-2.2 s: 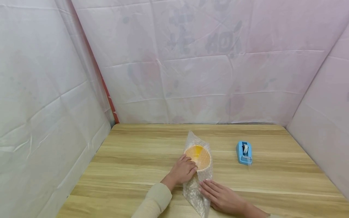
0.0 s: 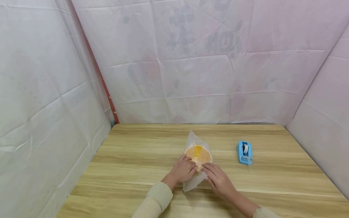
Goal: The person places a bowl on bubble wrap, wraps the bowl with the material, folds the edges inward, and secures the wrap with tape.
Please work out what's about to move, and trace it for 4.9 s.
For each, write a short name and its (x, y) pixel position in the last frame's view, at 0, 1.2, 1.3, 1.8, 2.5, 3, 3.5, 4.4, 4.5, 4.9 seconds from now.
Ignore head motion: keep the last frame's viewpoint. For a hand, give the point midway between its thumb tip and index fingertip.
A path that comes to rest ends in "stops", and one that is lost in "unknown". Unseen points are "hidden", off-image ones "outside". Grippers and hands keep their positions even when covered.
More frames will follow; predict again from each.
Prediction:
right hand: (210, 176) (211, 170) (211, 170) (211, 168) (211, 167) (212, 165) (214, 162) (210, 165) (208, 168) (208, 170)

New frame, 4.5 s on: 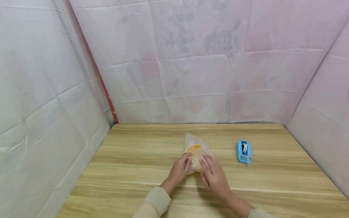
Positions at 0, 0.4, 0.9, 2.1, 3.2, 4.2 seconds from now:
left hand: (198, 159) (198, 159) (198, 157) (204, 168) (197, 156) (190, 151)
right hand: (207, 167) (207, 169) (205, 169) (206, 170) (205, 170) (207, 176)

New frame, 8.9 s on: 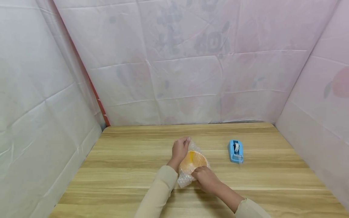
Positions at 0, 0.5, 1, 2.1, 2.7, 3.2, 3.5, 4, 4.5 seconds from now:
left hand: (196, 140) (197, 144) (201, 152) (200, 167) (196, 171) (195, 172) (195, 174) (195, 175) (197, 174)

